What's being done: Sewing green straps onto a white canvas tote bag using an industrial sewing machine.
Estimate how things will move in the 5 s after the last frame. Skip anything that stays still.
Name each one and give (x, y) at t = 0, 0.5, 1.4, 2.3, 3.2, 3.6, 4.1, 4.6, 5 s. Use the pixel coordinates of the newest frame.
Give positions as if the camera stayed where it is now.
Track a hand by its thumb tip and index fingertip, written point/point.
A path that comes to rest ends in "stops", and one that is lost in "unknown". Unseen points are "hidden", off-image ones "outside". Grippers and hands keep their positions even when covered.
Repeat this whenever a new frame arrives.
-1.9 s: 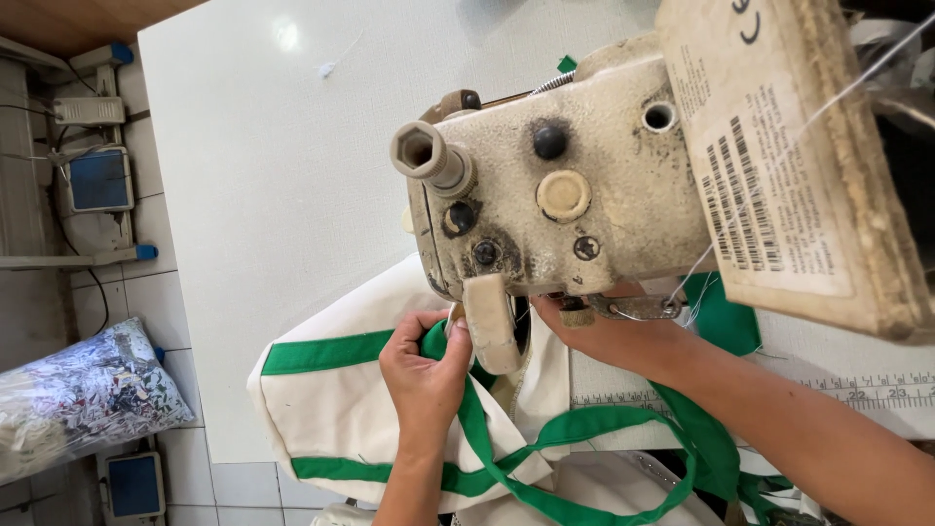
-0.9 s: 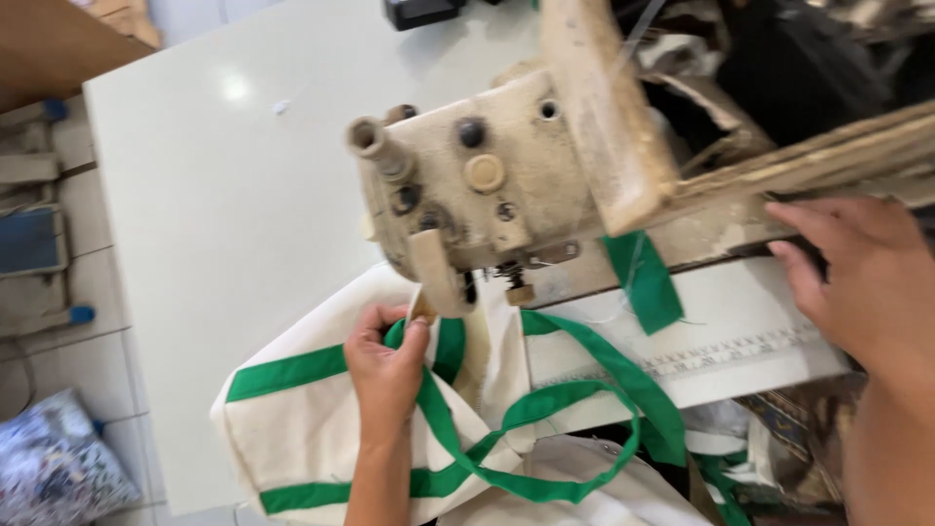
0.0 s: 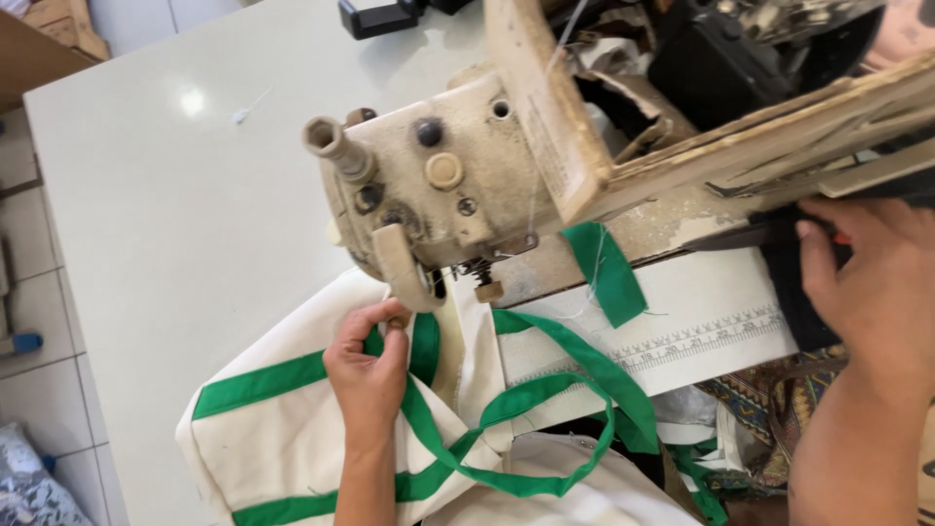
small brown cardboard piece: (396, 320) (398, 296) (403, 301) (432, 299) (468, 303) (472, 303) (448, 296) (455, 294) (460, 295)
left hand: (392, 329)/(403, 307) (393, 327)/(403, 301) (396, 323)/(403, 298) (403, 335)/(408, 300) (450, 346)/(456, 337) (458, 358)/(460, 330) (457, 351)/(462, 316) (458, 351)/(464, 306) (462, 354)/(471, 311)
right hand: (808, 226)/(802, 204) (576, 295)/(561, 270) (524, 320)/(516, 303) (452, 313)/(459, 304) (474, 294)/(523, 289) (473, 290)/(522, 289) (483, 306)/(526, 302) (481, 303)/(521, 311) (475, 295)/(521, 289)

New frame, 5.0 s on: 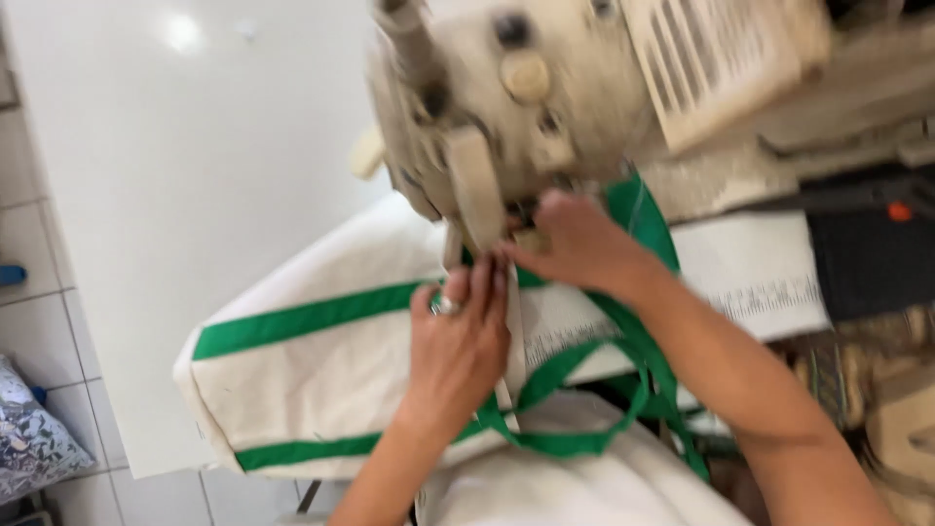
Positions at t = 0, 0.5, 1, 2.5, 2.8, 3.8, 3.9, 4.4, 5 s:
white canvas tote bag with green straps: (354, 351) (353, 356) (359, 356) (359, 356) (359, 356) (383, 356) (381, 353) (373, 351) (360, 361)
small brown cardboard piece: (490, 250) (499, 252) (494, 255) (489, 252) (496, 257) (520, 295) (522, 296) (534, 330) (590, 292)
orange tailor's chalk: (898, 212) hidden hidden (640, 222) (671, 212) (772, 181) stops
left hand: (491, 314)/(503, 268) (492, 305)/(505, 263) (491, 308)/(503, 271) (494, 288)/(499, 264) (503, 288)/(511, 277) (455, 247)/(450, 268) (454, 254)/(449, 266) (453, 283)/(438, 233) (445, 284)/(428, 247)
right hand: (501, 253)/(549, 249) (850, 224)/(849, 213) (932, 221)/(925, 218) (652, 224)/(629, 209) (693, 216)/(685, 192) (532, 314)/(515, 274) (535, 316)/(517, 278) (546, 346)/(522, 316) (605, 318)/(574, 275)

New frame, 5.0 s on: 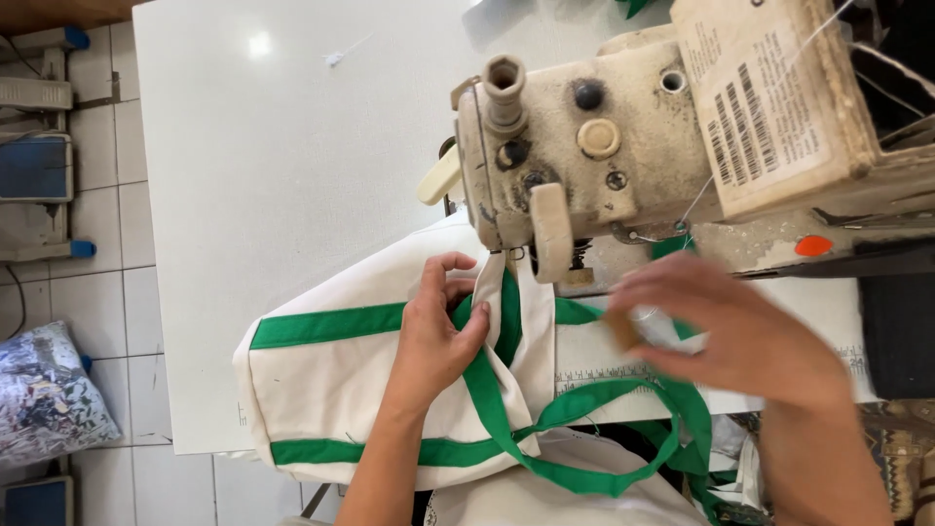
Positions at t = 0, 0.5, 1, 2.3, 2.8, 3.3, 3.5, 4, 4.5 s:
small brown cardboard piece: (622, 329) (730, 259) (737, 259) (737, 260) (735, 263) (738, 262) (738, 263) (741, 262) (754, 253)
left hand: (484, 304)/(473, 268) (482, 308)/(471, 275) (537, 359)/(504, 319) (528, 362)/(530, 331) (550, 369)/(552, 307) (495, 359)/(501, 337) (469, 358)/(466, 350) (457, 353)/(447, 341) (440, 353)/(423, 333)
right hand: (635, 356)/(609, 311) (730, 289)/(746, 242) (738, 288)/(754, 243) (736, 290)/(752, 241) (736, 291)/(766, 252) (738, 291)/(753, 244) (738, 291)/(751, 243) (738, 289)/(751, 244) (743, 287)/(758, 224)

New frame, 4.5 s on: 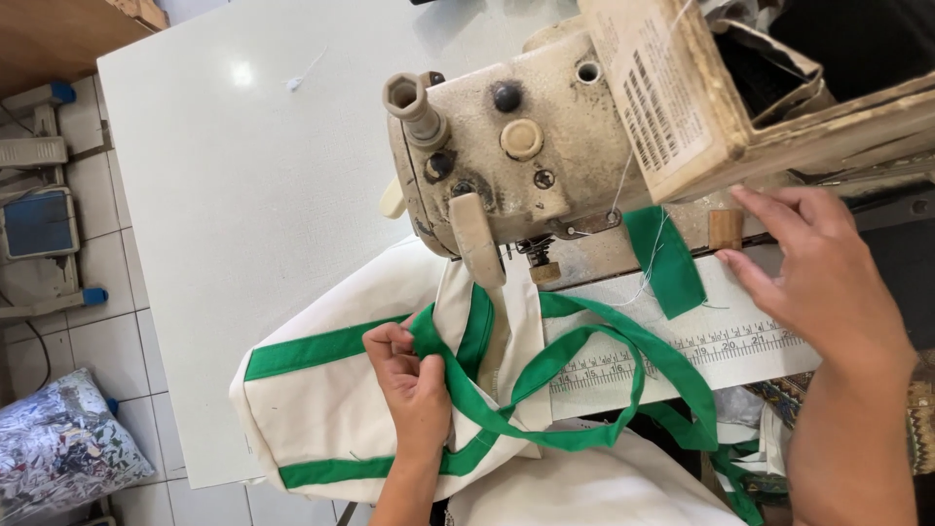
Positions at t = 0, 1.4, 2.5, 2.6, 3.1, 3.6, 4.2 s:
white canvas tote bag with green straps: (392, 377) (398, 369) (412, 371) (412, 370) (401, 370) (393, 375) (386, 382)
left hand: (431, 362)/(411, 345) (480, 325)/(481, 298) (505, 342)/(508, 310) (515, 344)/(511, 306) (569, 377)/(517, 307) (398, 338)/(390, 349) (469, 315)/(478, 315)
right hand: (724, 260)/(731, 196) (511, 358)/(495, 319) (530, 379)/(506, 341) (530, 379)/(507, 344) (534, 395)/(518, 350) (538, 385)/(510, 363) (534, 381)/(508, 377)

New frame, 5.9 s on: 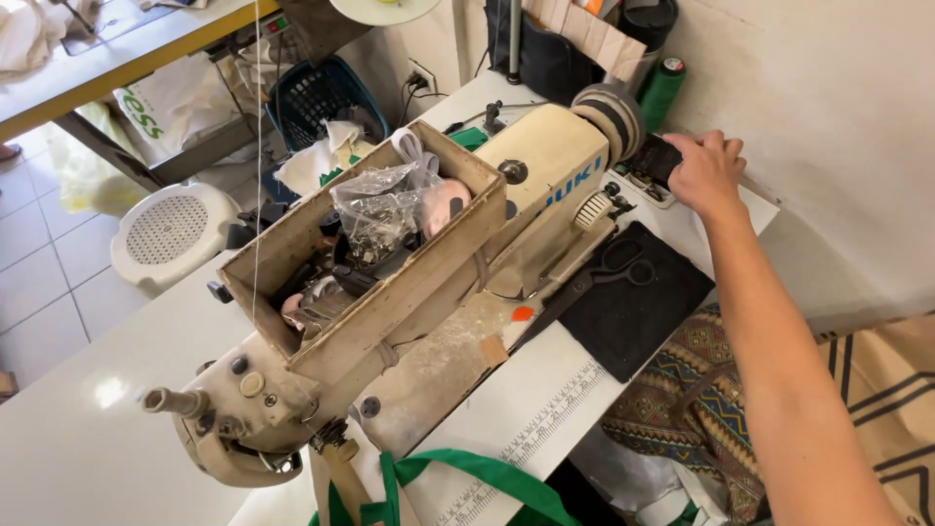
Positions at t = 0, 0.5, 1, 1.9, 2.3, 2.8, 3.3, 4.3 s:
short green fabric strip: hidden hidden (518, 499) (462, 511) (521, 502) (458, 513) outside outside
right hand: (692, 167)/(664, 138) (674, 144)/(662, 102) outside/(473, 522) (575, 500)/(555, 484) outside/(450, 493) outside (445, 518)/(449, 511) outside

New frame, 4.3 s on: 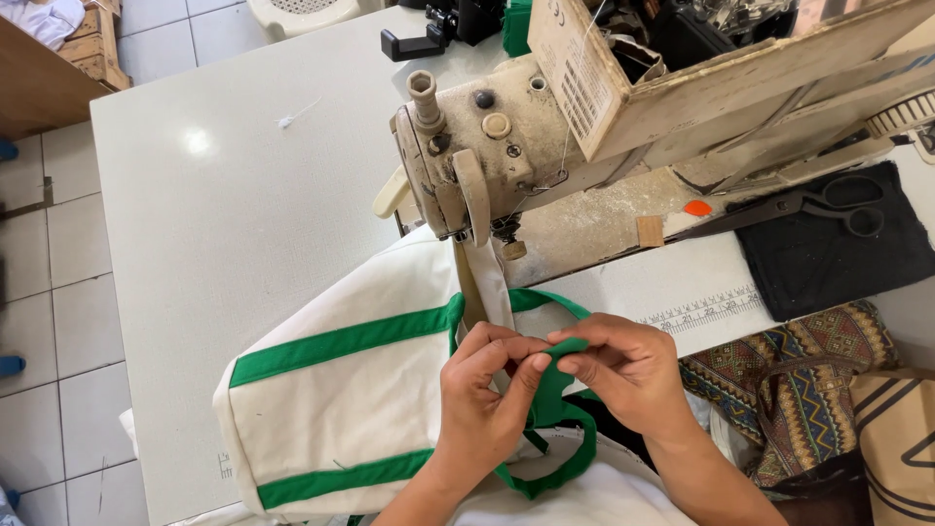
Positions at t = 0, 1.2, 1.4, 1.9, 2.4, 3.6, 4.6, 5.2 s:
white canvas tote bag with green straps: (365, 386) (373, 376) (372, 374) (365, 370) (365, 367) (376, 366) (367, 363) (362, 363)
short green fabric strip: (552, 383) (537, 358) (526, 356) (518, 357) (515, 359) stops
left hand: (544, 354)/(550, 348) (459, 310)/(442, 290) (449, 311)/(442, 285) (451, 308)/(454, 302) (496, 318)/(489, 304) (421, 311)/(427, 304) (401, 291)/(390, 281) (498, 345)/(483, 315)
right hand: (561, 361)/(555, 339) (541, 313)/(537, 314) (519, 309)/(505, 299) (512, 317)/(503, 314) (503, 307)/(502, 312) (483, 339)/(494, 339) (480, 338)/(485, 339) (502, 328)/(497, 325)

